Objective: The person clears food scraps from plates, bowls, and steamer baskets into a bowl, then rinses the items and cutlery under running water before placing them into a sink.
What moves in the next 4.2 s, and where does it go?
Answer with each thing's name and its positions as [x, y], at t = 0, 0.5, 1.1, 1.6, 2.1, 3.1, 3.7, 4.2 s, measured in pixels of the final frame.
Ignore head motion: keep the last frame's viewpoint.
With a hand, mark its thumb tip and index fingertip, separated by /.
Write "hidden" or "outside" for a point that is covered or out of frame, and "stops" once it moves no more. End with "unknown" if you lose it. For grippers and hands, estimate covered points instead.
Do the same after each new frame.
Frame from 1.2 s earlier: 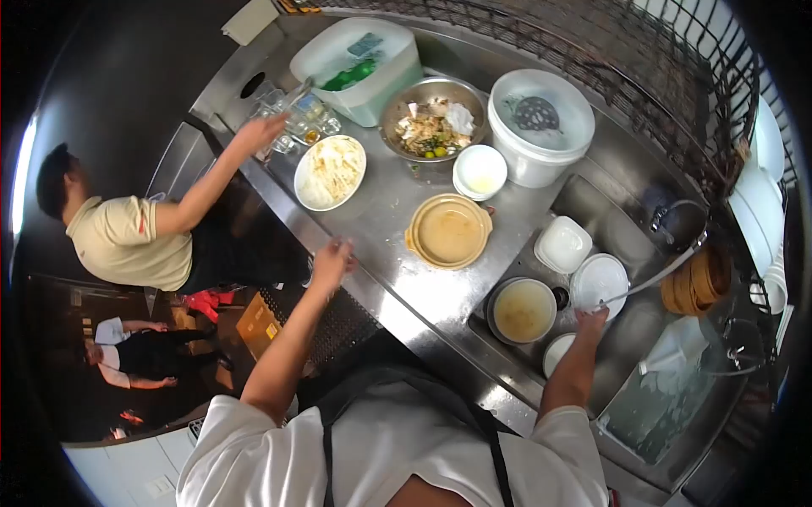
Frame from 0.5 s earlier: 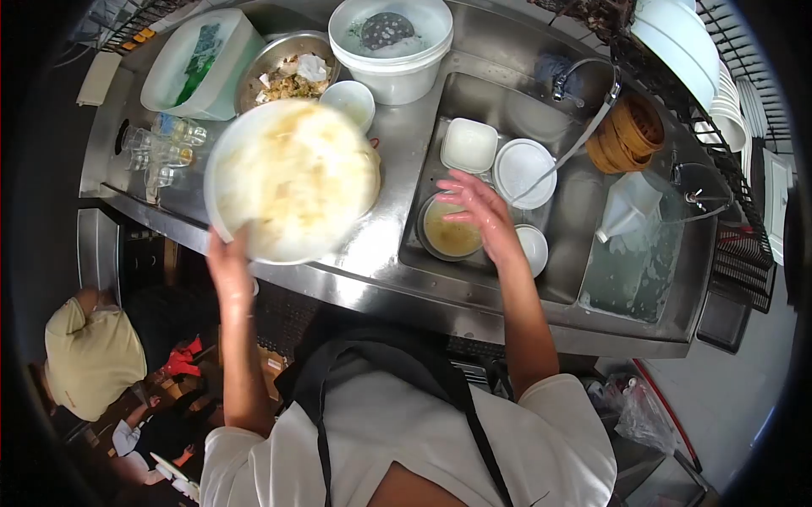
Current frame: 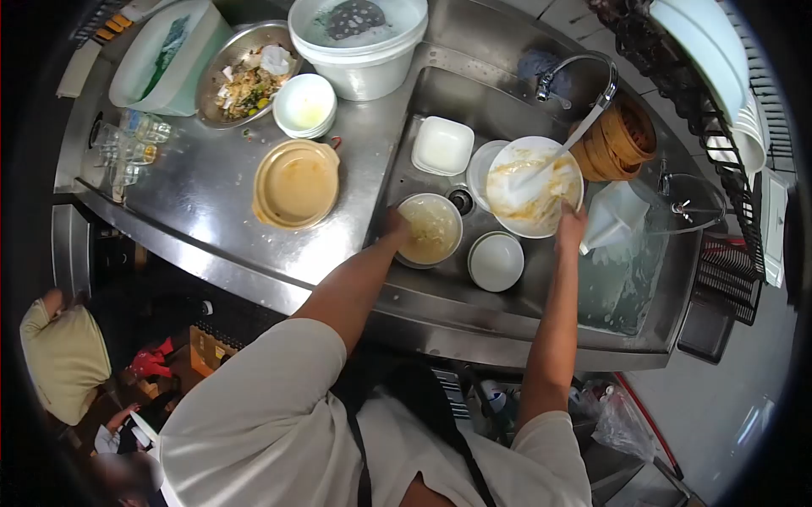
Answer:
white plate with sauce smears: [534, 186] [485, 207] [467, 201] [479, 212] [458, 207] hidden hidden hidden
small white bowl: hidden hidden hidden [159, 287] [159, 287] [159, 287] [201, 264] [189, 187]
left hand: [403, 215]/[396, 213] [408, 210]/[408, 211] [418, 221]/[414, 219] [419, 225]/[415, 223] [410, 221]/[408, 213] [264, 266]/[272, 270] [223, 239]/[221, 235] [199, 182]/[199, 166]
right hand: [563, 199]/[567, 191] [511, 212]/[514, 194] [493, 219]/[491, 193] [504, 225]/[505, 201] [474, 207]/[479, 208] [489, 175]/[484, 170] [320, 219]/[340, 214] [260, 283]/[256, 271]

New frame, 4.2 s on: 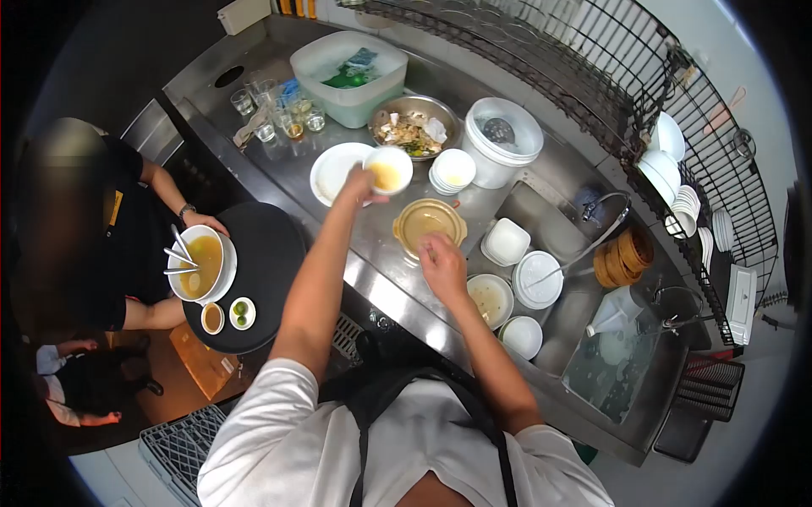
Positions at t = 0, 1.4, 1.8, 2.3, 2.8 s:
small white bowl: [387, 170] [579, 264] [561, 248] [472, 206] [472, 206]
bunch of metal spoons: [180, 257] [180, 257] [180, 257] [324, 172] [335, 154]
left hand: [374, 174]/[369, 164] [556, 249]/[574, 252] [563, 242]/[555, 232] [350, 173]/[331, 166] [331, 144]/[327, 145]
right hand: [423, 248]/[424, 240] [580, 273]/[584, 258] [553, 254]/[548, 247] [482, 208]/[483, 212] [497, 244]/[498, 243]

